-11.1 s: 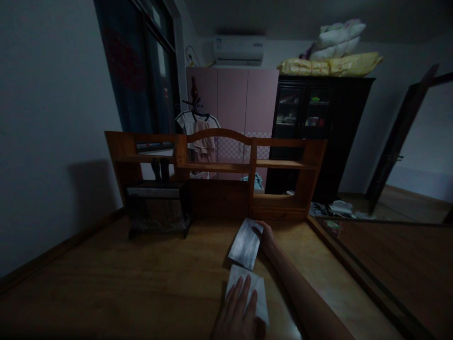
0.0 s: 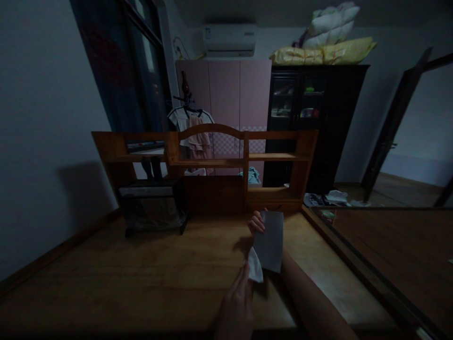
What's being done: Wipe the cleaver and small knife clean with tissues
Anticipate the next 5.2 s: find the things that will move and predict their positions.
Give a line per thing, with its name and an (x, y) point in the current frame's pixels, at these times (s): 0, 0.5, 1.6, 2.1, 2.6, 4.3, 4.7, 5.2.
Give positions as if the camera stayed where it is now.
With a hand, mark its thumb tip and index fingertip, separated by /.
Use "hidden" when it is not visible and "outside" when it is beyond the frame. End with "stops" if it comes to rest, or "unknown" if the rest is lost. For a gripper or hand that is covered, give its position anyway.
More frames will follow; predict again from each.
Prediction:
steel cleaver with black handle: (267, 248) (268, 250) (269, 250) (266, 250) (271, 247) (270, 246) (273, 247) (281, 249)
white tissue: (254, 266) (258, 264) (261, 271) (259, 281) (263, 274) (253, 279) (254, 268) (241, 285)
left hand: (249, 282)/(252, 264) (255, 248)/(263, 251) (250, 291)/(256, 273) (253, 299)/(256, 280) (258, 256)/(269, 264) (253, 286)/(249, 262) (263, 288)/(258, 261) (264, 302)/(262, 273)
right hand: (265, 209)/(265, 222) (265, 208)/(268, 220) (262, 210)/(264, 223) (259, 212)/(261, 225) (262, 210)/(265, 222) (267, 211)/(269, 221) (268, 206)/(270, 217) (277, 207)/(283, 215)

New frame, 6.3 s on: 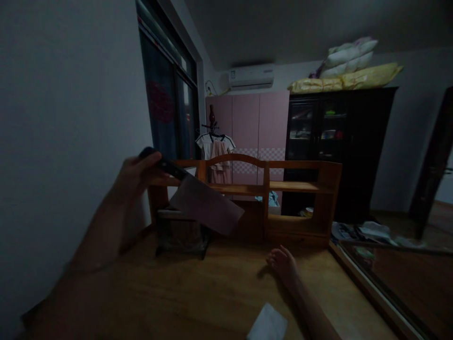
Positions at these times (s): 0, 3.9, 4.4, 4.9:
honing steel rod with black handle: hidden (173, 171) (202, 145) (275, 255)
left hand: (161, 158)/(163, 164) (170, 137)/(157, 142) (174, 114)/(177, 124) (237, 240)/(240, 249)

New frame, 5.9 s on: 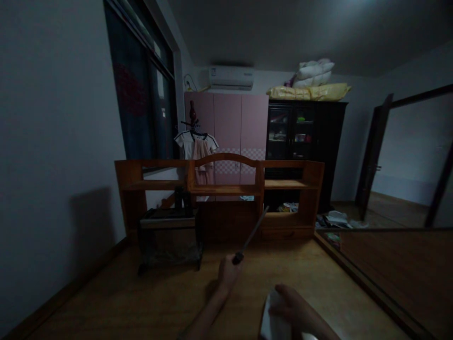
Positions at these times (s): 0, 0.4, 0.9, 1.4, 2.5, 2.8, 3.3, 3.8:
white tissue: (276, 317) (262, 259) (271, 250) (266, 249) (260, 257) (259, 257) (261, 258) (265, 254)
honing steel rod with black handle: (251, 235) (240, 236) (247, 237) (263, 251) (270, 257) (266, 254) stops
left hand: (243, 258)/(241, 267) (237, 256)/(235, 265) (241, 259)/(238, 268) (244, 271)/(246, 276) (245, 275)/(248, 275) (246, 275)/(247, 274) (248, 273)/(247, 277) (249, 273)/(248, 278)
right hand: (276, 307)/(273, 289) (265, 252)/(263, 250) (273, 247)/(271, 249) (271, 261)/(266, 252) (259, 264)/(255, 264) (261, 262)/(256, 259) (261, 263)/(258, 258) (265, 255)/(261, 253)

